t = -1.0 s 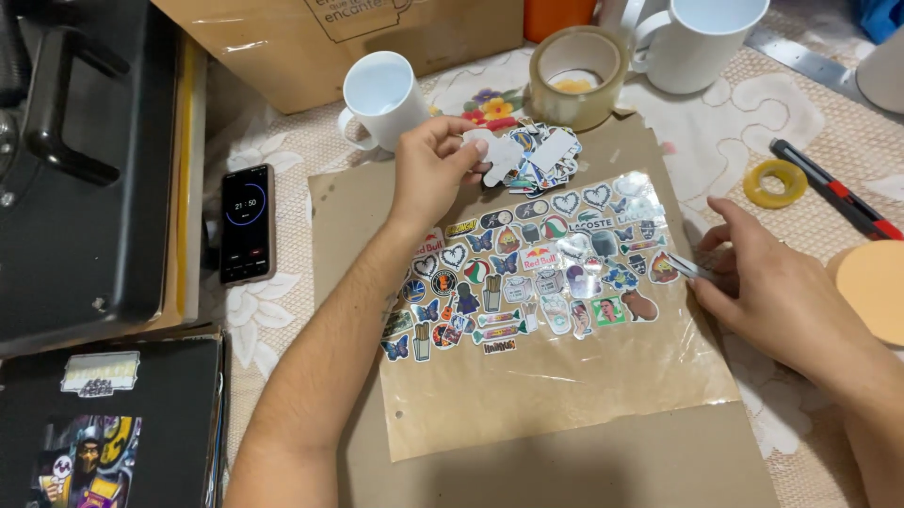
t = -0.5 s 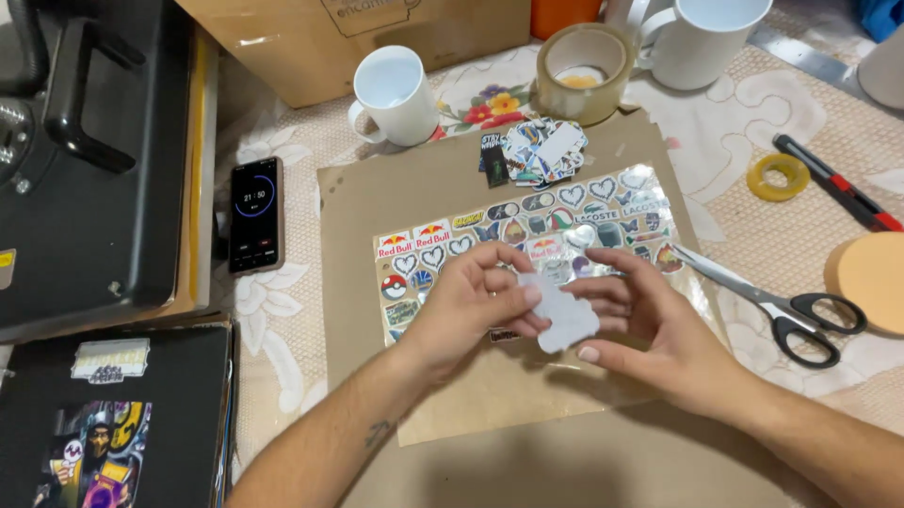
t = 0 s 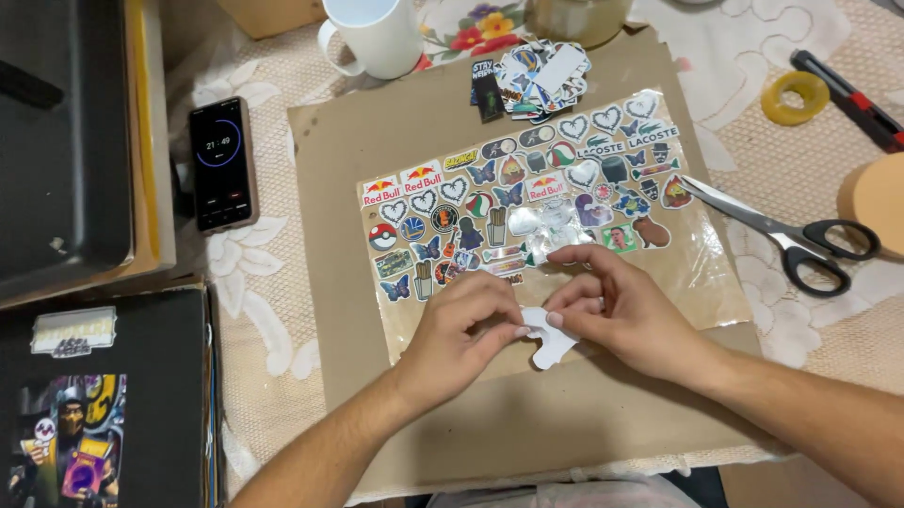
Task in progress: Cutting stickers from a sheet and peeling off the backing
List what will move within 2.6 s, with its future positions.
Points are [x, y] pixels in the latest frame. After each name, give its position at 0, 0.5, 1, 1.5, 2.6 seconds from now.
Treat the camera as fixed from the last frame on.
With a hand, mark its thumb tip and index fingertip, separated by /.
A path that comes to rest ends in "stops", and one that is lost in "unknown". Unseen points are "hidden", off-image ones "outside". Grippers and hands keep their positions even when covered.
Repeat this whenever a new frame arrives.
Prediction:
dark die-cut sticker with white back: [549, 336] [538, 329] [525, 347] [522, 354] [673, 240]
left hand: [527, 327]/[525, 321] [510, 323]/[525, 302] [515, 348]/[556, 327] [521, 354]/[556, 340] [531, 360]/[570, 317]
right hand: [554, 323]/[551, 257] [564, 344]/[559, 317] [545, 376]/[542, 355] [549, 378]/[538, 358] [694, 232]/[709, 202]

